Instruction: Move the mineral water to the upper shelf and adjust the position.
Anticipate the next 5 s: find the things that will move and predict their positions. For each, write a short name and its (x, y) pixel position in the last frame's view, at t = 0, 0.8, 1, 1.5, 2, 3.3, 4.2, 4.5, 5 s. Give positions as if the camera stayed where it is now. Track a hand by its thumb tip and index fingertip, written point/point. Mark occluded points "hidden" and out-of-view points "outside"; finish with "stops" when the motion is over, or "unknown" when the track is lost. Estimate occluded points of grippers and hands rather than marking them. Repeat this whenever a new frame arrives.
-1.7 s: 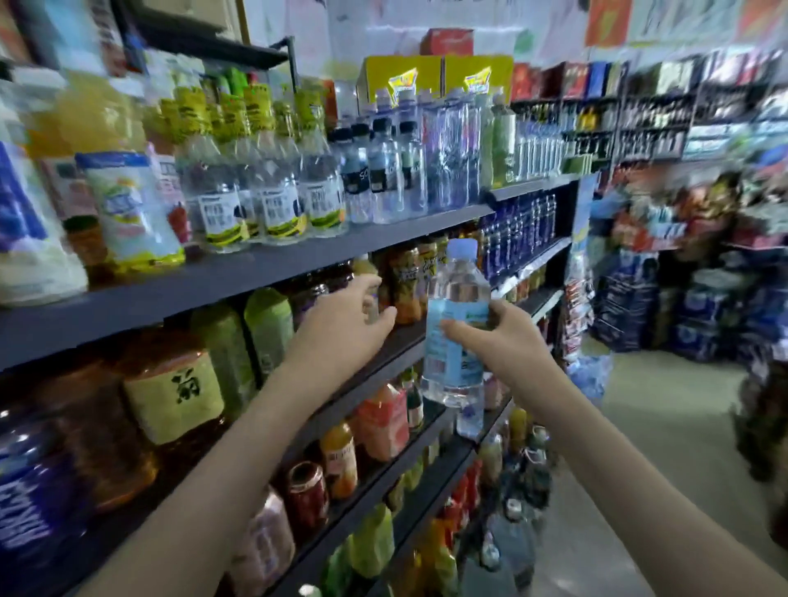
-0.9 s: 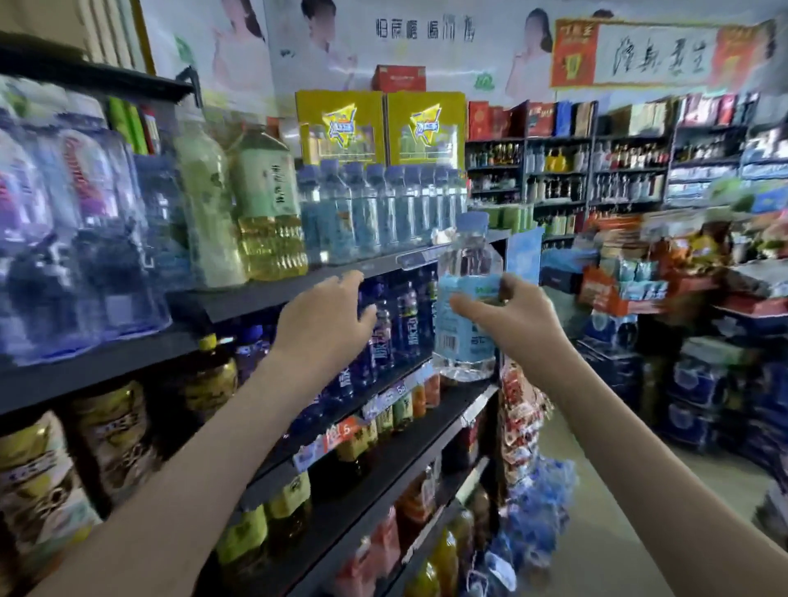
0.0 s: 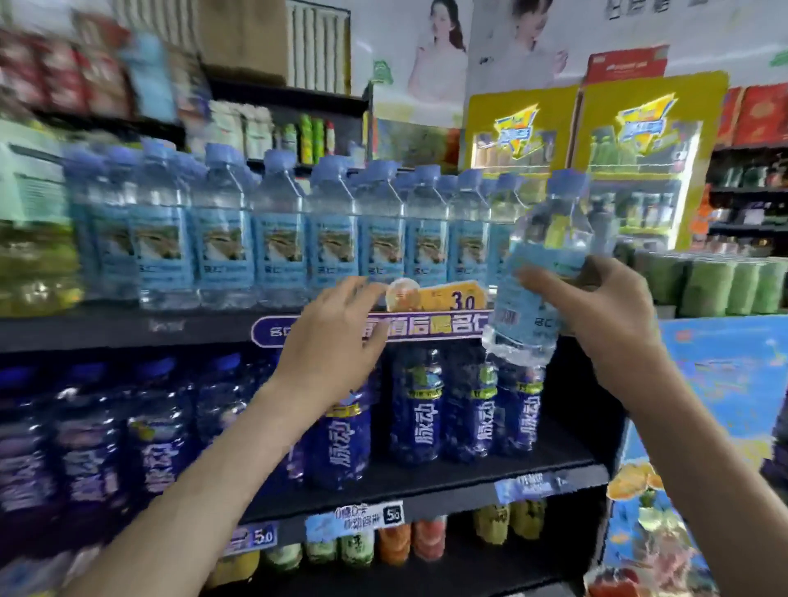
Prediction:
clear water bottle with blue cap and label: (539, 271) (69, 249) (102, 244) (55, 225) (69, 220) hidden hidden hidden hidden
large jasmine tea bottle with pale green label: (27, 209) (8, 188) (22, 187) outside outside outside outside outside outside
left hand: (382, 319)/(381, 281) (23, 235)/outside (68, 237)/outside outside outside outside outside outside outside
right hand: (517, 267)/(535, 262) (39, 253)/(79, 247) (67, 243)/(116, 243) (9, 221)/(72, 226) (27, 255)/(116, 191) outside outside outside outside

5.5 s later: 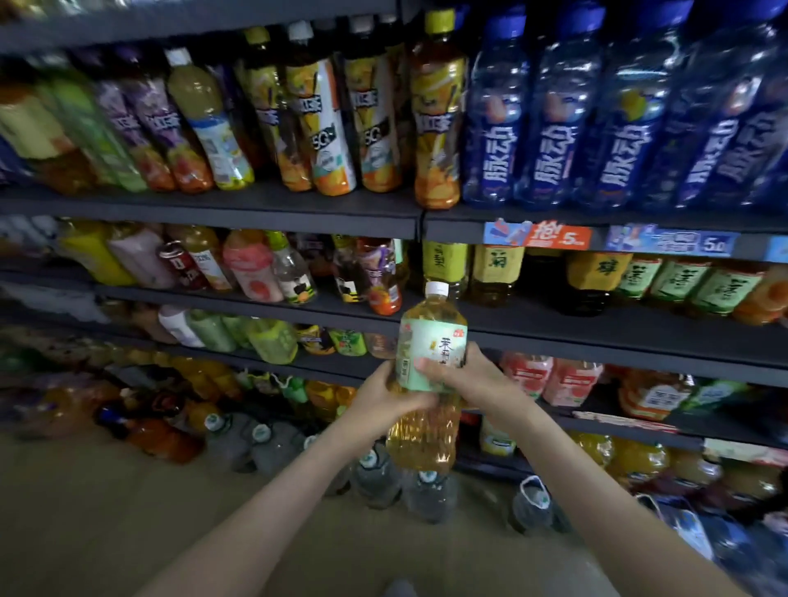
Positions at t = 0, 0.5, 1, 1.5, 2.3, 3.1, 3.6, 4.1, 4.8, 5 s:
large jasmine tea bottle with pale green label: (428, 377) (442, 332) (454, 326) (445, 323) (368, 321) (363, 332) (325, 286) (332, 265) (347, 255) (349, 254)
clear glass bottle with yellow striped neck: (348, 271) (348, 271) (348, 271) (348, 271) (348, 271) (337, 267) (249, 269) (257, 271) stops
left hand: (439, 397)/(417, 359) (376, 293)/(361, 275) (395, 286)/(361, 269) (348, 283)/(329, 272) (332, 299)/(319, 276) (351, 290)/(334, 264) (271, 296)/(251, 273) (275, 296)/(256, 272) (273, 293)/(251, 267) (269, 299)/(248, 276)
right hand: (410, 366)/(416, 359) (421, 333)/(460, 327) (433, 332)/(468, 325) (427, 333)/(460, 322) (345, 323)/(385, 316) (342, 336)/(376, 331) (302, 288)/(343, 279) (319, 291)/(331, 260) (332, 291)/(348, 258) (334, 288)/(355, 256)

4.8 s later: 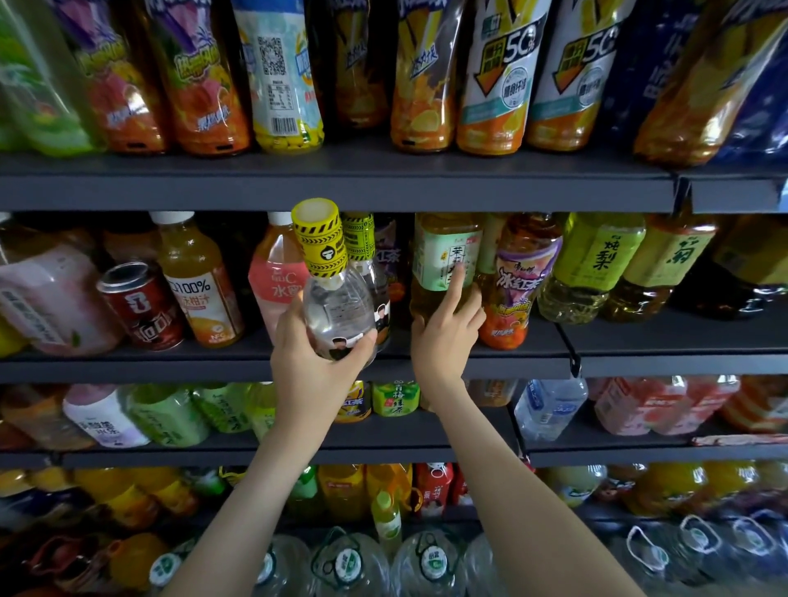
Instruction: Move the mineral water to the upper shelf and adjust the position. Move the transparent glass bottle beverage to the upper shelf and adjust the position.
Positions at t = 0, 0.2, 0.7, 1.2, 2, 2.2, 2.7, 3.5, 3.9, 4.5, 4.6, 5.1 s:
large jasmine tea bottle with pale green label: (445, 265) (448, 263) (444, 282) stops
clear glass bottle with yellow striped neck: (335, 289) (332, 297) (342, 142) outside outside outside outside outside stops
clear glass bottle with green striped neck: (368, 278) (368, 278) (368, 278) (368, 278) (368, 278) (368, 278) (368, 278) (368, 278) (360, 294) (338, 324) (312, 301) outside
left hand: (374, 332)/(319, 290) (366, 343)/(320, 305) (373, 260)/(323, 173) unknown
right hand: (414, 323)/(458, 267) (417, 318)/(468, 263) (280, 214)/(335, 131) unknown

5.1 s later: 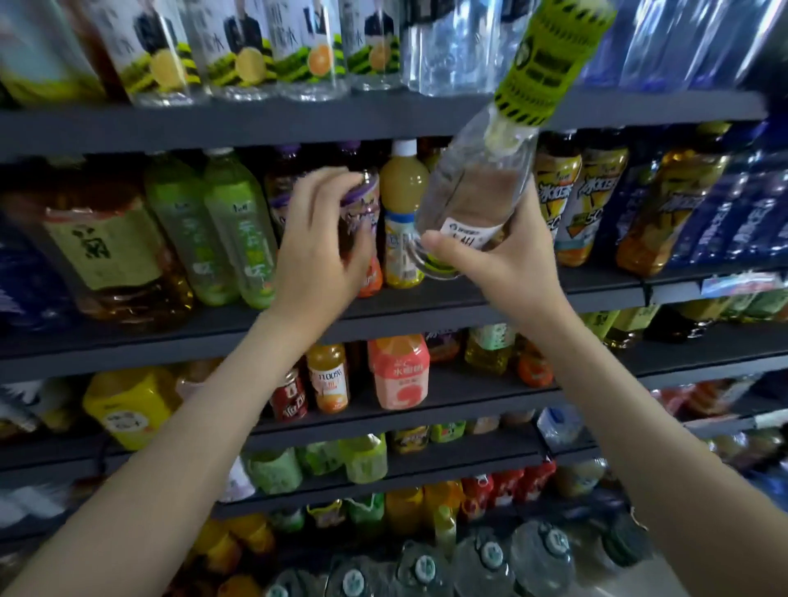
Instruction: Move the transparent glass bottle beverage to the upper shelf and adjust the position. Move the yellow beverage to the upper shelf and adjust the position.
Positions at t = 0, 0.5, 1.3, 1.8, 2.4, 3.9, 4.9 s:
clear glass bottle with green striped neck: (495, 154) outside outside outside outside hidden hidden
yellow juice bottle with blue and white label: (37, 49) (37, 49) (37, 49) (37, 49) (37, 49) outside outside
left hand: (358, 213)/(350, 177) (317, 72)/outside (323, 70)/outside (310, 82)/outside outside outside outside
right hand: (431, 233)/(476, 173) (395, 52)/outside (342, 44)/outside (369, 79)/outside (97, 109)/(88, 8) outside outside

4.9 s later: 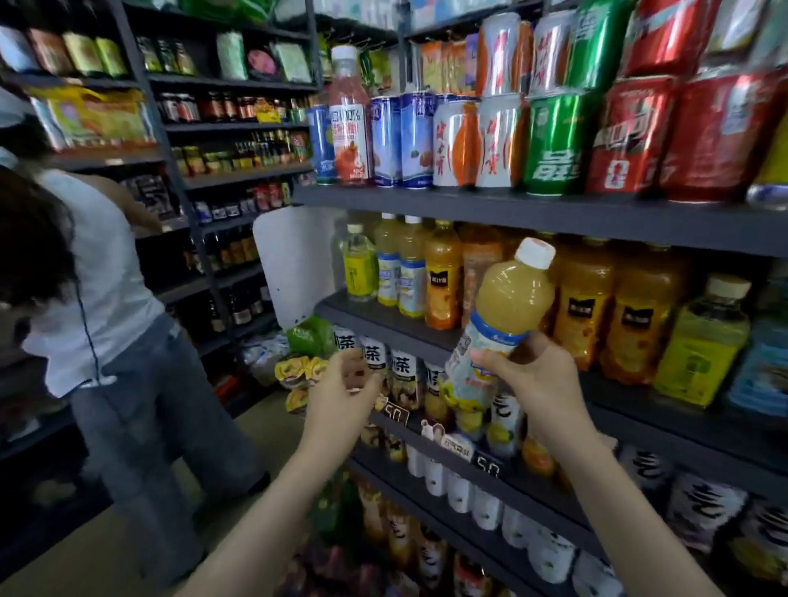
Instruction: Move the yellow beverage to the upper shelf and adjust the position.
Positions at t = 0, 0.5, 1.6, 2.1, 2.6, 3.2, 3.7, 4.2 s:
yellow juice bottle with blue and white label: (495, 327) (398, 280) (347, 254) (350, 253) (329, 248) hidden hidden hidden
small lemon drink bottle with yellow label: (358, 263) (358, 263) (282, 277) (285, 288) (399, 352) outside hidden hidden
left hand: (379, 368)/(365, 346) (353, 293)/(334, 275) (300, 292)/(293, 276) (301, 304)/(296, 286) (412, 376)/(418, 351) outside unknown
right hand: (469, 352)/(487, 329) (385, 300)/(407, 283) (342, 270)/(368, 264) (349, 276)/(374, 266) (393, 353)/(433, 331) outside unknown

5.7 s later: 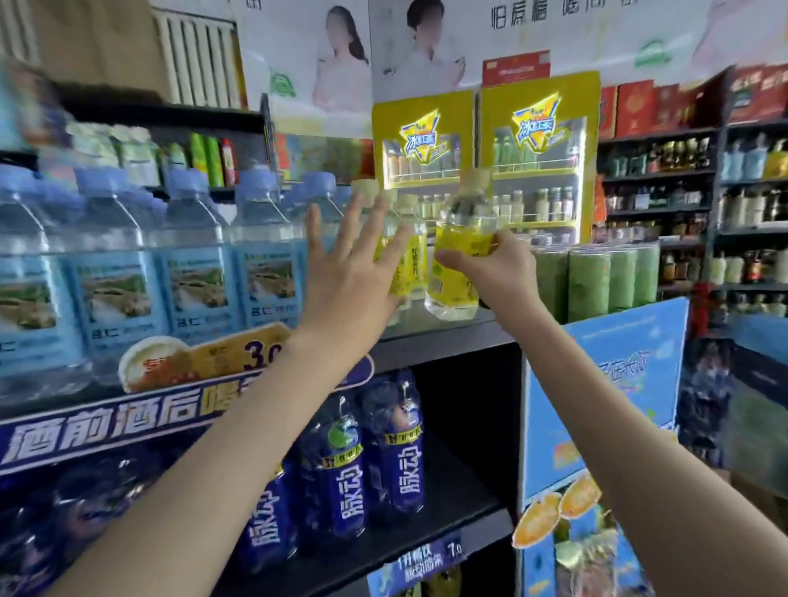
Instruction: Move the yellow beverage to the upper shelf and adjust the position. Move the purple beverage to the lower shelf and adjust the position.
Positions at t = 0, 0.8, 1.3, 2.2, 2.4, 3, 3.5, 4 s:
small lemon drink bottle with yellow label: (462, 246) (412, 251) (418, 266) hidden hidden hidden hidden hidden
left hand: (396, 297)/(401, 217) (394, 308)/(393, 221) outside unknown
right hand: (436, 251)/(466, 253) (390, 278)/(422, 258) outside/(241, 585) outside outside unknown

